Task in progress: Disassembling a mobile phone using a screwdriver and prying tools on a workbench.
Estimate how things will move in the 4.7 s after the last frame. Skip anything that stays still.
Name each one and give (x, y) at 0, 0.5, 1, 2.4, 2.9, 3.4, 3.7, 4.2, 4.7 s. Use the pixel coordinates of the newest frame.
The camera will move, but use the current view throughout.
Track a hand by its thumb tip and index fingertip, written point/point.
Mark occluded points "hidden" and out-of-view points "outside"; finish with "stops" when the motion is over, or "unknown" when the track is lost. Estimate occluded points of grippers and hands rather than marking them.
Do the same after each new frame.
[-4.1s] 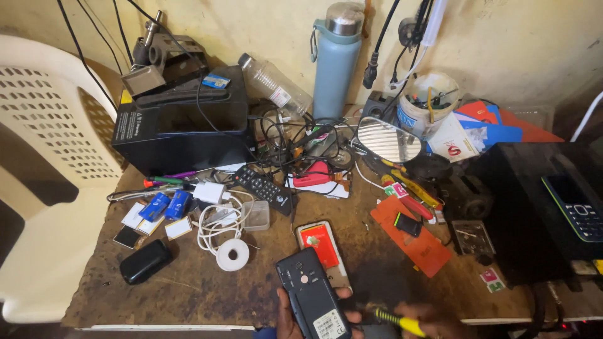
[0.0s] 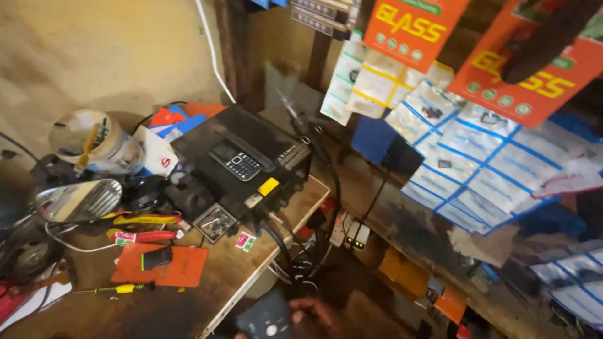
black smartphone with white label: (267, 320) (382, 306) (396, 291) (384, 297) outside outside outside outside outside
small thin metal prying tool: hidden hidden hidden (446, 266) hidden hidden hidden outside outside
right hand: (296, 317)/(292, 307) (403, 286)/(397, 287) (412, 268)/(407, 267) (452, 260)/(444, 253) (317, 314)/(311, 301) outside outside outside outside

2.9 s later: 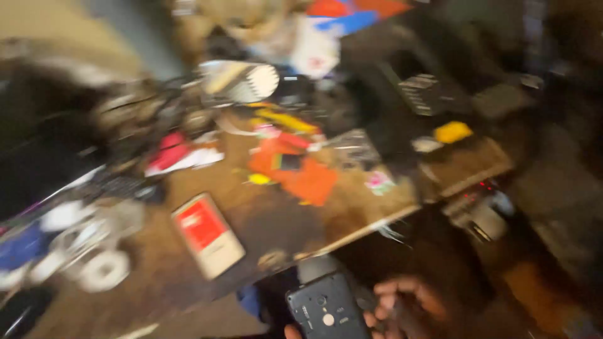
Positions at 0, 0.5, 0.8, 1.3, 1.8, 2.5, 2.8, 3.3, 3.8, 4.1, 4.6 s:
black smartphone with white label: (362, 336) outside outside outside outside outside outside outside stops
right hand: (392, 301)/(380, 291) outside outside outside outside outside outside outside outside outside outside

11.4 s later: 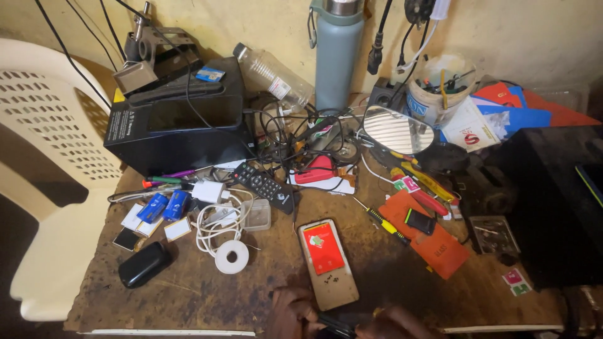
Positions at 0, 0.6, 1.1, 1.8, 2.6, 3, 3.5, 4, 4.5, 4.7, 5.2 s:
black smartphone with white label: (334, 326) (334, 325) (326, 320) (321, 318) (316, 317) (314, 316) (314, 315) (313, 309) (309, 297) (304, 298) (300, 306)
small thin metal prying tool: hidden hidden hidden hidden (332, 318) hidden hidden hidden hidden hidden (319, 315)
left hand: (325, 316)/(311, 321) (325, 316)/(310, 320) (308, 312)/(301, 311) (300, 307)/(292, 304) (294, 304)/(285, 303) (291, 302)/(283, 301) (291, 303)/(286, 301) (288, 298)/(282, 298) (295, 292)/(278, 265) (299, 287)/(284, 266) (288, 284)/(275, 278)
right hand: (369, 326)/(367, 324) (354, 330)/(364, 337) (344, 328)/(340, 333) (348, 329)/(347, 326) (337, 322)/(345, 322) (344, 331)/(339, 320) (343, 329)/(338, 327) (340, 317)/(337, 311) (335, 313)/(324, 310) (324, 311)/(316, 311) (327, 318)/(322, 311)

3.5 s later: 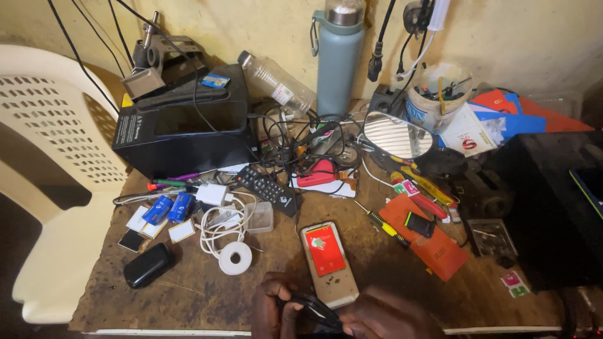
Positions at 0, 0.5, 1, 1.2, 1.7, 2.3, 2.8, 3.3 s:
black smartphone with white label: (317, 313) (315, 307) (311, 295) (307, 297) (302, 305) stops
left hand: (295, 300)/(289, 299) (291, 295)/(285, 296) (297, 292)/(280, 265) (302, 286)/(287, 265) (291, 283)/(277, 278) (297, 286)/(283, 278) stops
right hand: (345, 326)/(340, 325) (342, 315)/(340, 309) (337, 310)/(326, 308) (326, 309)/(319, 310) (329, 317)/(324, 311) (326, 315)/(329, 314) (325, 319)/(330, 319) (324, 322)/(329, 323)

